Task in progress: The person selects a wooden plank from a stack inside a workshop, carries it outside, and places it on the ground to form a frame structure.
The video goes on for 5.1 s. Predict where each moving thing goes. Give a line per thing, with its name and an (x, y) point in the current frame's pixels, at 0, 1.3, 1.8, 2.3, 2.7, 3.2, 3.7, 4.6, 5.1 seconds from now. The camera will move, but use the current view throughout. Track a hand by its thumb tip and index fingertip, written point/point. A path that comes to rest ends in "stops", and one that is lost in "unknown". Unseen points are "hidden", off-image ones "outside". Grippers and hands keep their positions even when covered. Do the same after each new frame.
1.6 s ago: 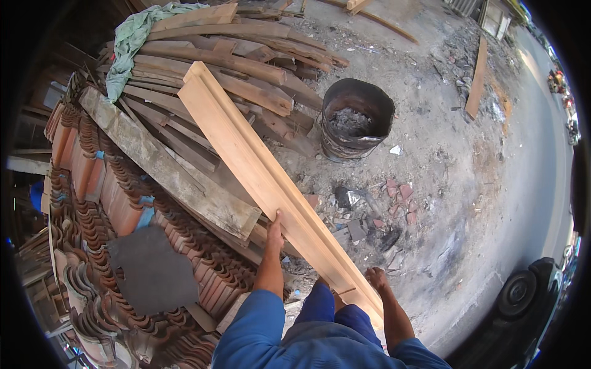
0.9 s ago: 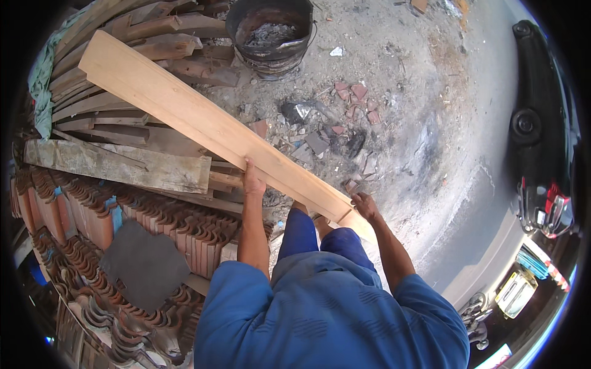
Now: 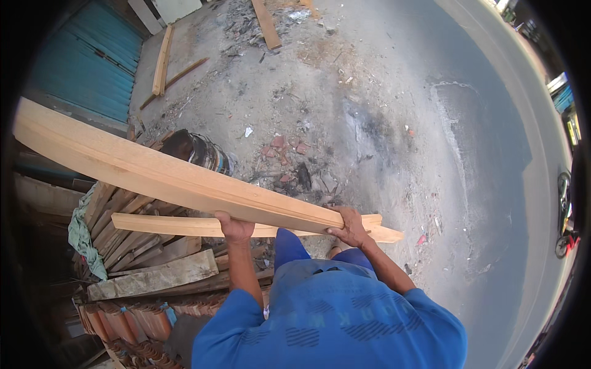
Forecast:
light wooden plank with a grooved face: (263, 206) (288, 55) (267, 47) (241, 36) (227, 25) (219, 14) (208, 6) (196, 11) (189, 12)
left hand: (214, 215)/(225, 183) (254, 41)/(267, 39) (229, 43)/(242, 32) (201, 27)/(208, 26) (201, 12)/(194, 23) (196, 5)/(191, 14) (190, 0)/(185, 8) (182, 9)/(180, 13) (175, 13)/(174, 19)
right hand: (331, 232)/(338, 210) (348, 96)/(349, 110) (326, 61)/(325, 75) (294, 45)/(298, 58) (276, 25)/(285, 36) (256, 14)/(264, 23) (239, 2)/(246, 7) (225, 4)/(225, 5) (211, 2)/(215, 4)

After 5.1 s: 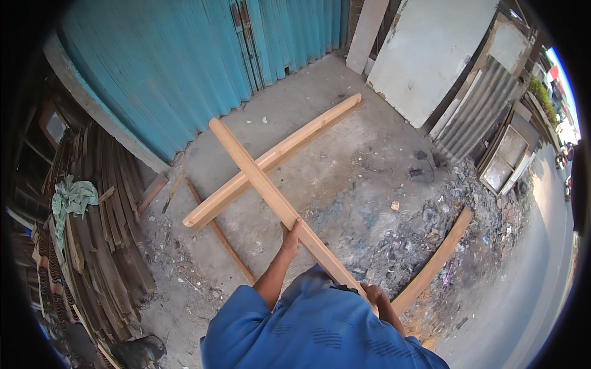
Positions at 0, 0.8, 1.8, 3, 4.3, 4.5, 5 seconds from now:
light wooden plank with a grooved face: (319, 251) (343, 228) (350, 253) (333, 228) (304, 161) stops
left hand: (299, 220)/(291, 216) (330, 184)/(318, 182) (318, 190)/(315, 193) (321, 201)/(314, 204) (298, 194)/(294, 198) (298, 188)/(295, 192) (313, 164)/(310, 172)
right hand: (362, 287)/(362, 288) (382, 254)/(383, 263) (374, 244)/(373, 254) (361, 243)/(362, 252) (395, 219)/(393, 226) (388, 214)/(390, 223) (383, 132)/(382, 136)

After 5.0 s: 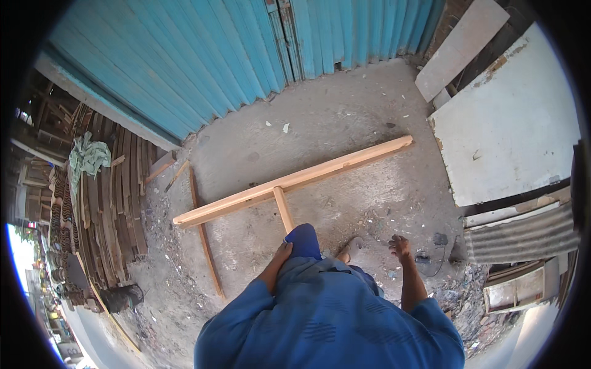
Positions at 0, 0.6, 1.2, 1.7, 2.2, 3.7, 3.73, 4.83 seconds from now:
long notched wooden beam: (291, 180) (291, 180) (291, 180) (282, 184) (283, 177) (270, 186) (268, 185) (251, 186)
left hand: (292, 242)/(288, 244) (310, 242)/(306, 245) (343, 230)/(329, 236) (339, 226)/(324, 231) (337, 226)/(325, 231) (254, 203)/(259, 194) (249, 203)/(255, 193) (214, 213)/(223, 190)
right hand: (395, 236)/(392, 239) (367, 201)/(371, 204) (332, 172)/(334, 163) (325, 178)/(320, 168) (325, 168)/(322, 164) (327, 182)/(321, 170) (324, 181)/(318, 169) (303, 172)/(314, 174)

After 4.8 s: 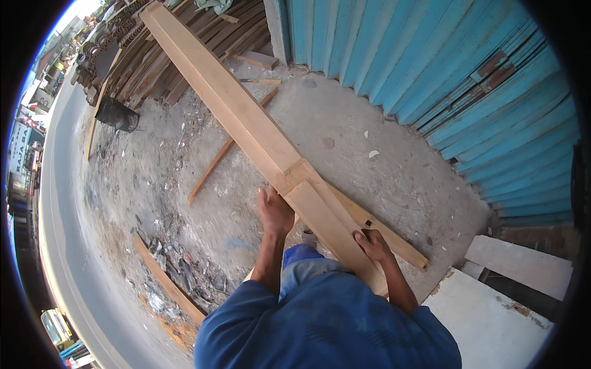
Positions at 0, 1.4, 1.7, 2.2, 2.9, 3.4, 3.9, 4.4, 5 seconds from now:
long notched wooden beam: (312, 203) (309, 209) (310, 208) (311, 206) (319, 223) (331, 212) (335, 196) (333, 205) (327, 208)
left hand: (259, 188)/(286, 174) (280, 183)/(289, 178) (281, 183)/(291, 178) (261, 182)/(285, 172) (282, 201)/(303, 194) (310, 199)/(323, 196) (327, 204)/(328, 208) (321, 265)/(315, 257) (318, 263)/(313, 255)
right hand: (355, 237)/(358, 241) (344, 225)/(343, 237) (346, 226)/(344, 238) (349, 230)/(353, 235) (343, 254)/(348, 237) (359, 235)/(364, 223) (369, 223)/(371, 211) (369, 224)/(369, 216) (363, 228)/(365, 220)

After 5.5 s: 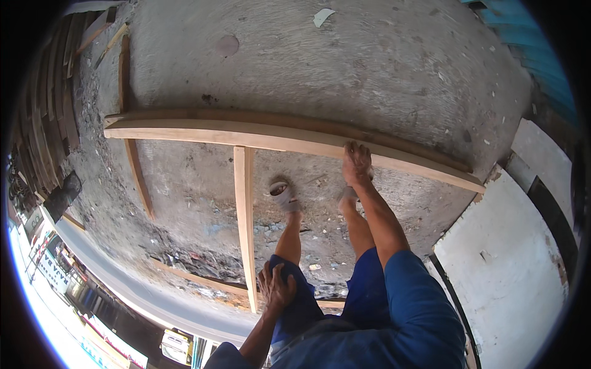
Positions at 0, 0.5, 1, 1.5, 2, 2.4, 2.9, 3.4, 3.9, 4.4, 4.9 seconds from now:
long notched wooden beam: (291, 140) (292, 142) (294, 142) (304, 136) (304, 138) (328, 140) stops
left hand: (291, 277)/(281, 264) (292, 275)/(282, 263) (291, 275)/(282, 262) (290, 274)/(282, 262) (292, 275)/(283, 262) (288, 272)/(281, 261) (290, 266)/(284, 255) (291, 267)/(286, 256) (292, 268)/(286, 258) (290, 267)/(284, 256) (312, 165)/(325, 140)
right hand: (350, 158)/(350, 145) (349, 158)/(349, 148) (343, 151)/(342, 141) (357, 150)/(358, 136) (354, 156)/(358, 137) (362, 212)/(371, 202) (357, 278)/(368, 265) (358, 275)/(369, 264) (359, 274)/(370, 264) (357, 273)/(368, 264) (362, 276)/(373, 266)

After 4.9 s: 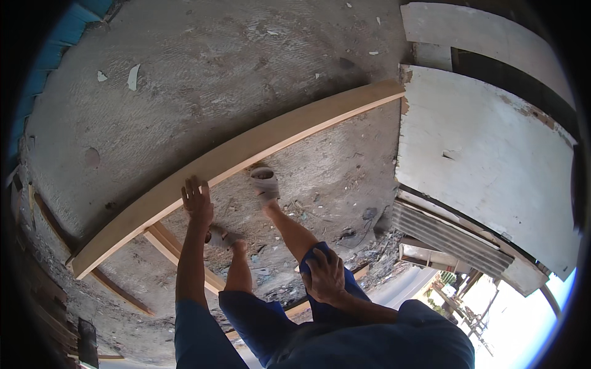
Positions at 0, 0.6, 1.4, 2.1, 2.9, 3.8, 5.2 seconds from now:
long notched wooden beam: (222, 162) (230, 157) (230, 160) (231, 161) (199, 176) stops
left hand: (210, 202)/(202, 176) (201, 183)/(203, 160) (191, 186)/(190, 170) (196, 190)/(197, 168) (231, 294)/(217, 282) (213, 314)/(206, 305) (296, 321)/(296, 309)
right hand: (308, 274)/(312, 260) (312, 273)/(316, 259) (310, 273)/(315, 260) (309, 273)/(314, 260) (293, 284)/(298, 265) (276, 312)/(262, 289) (301, 221)/(304, 215)

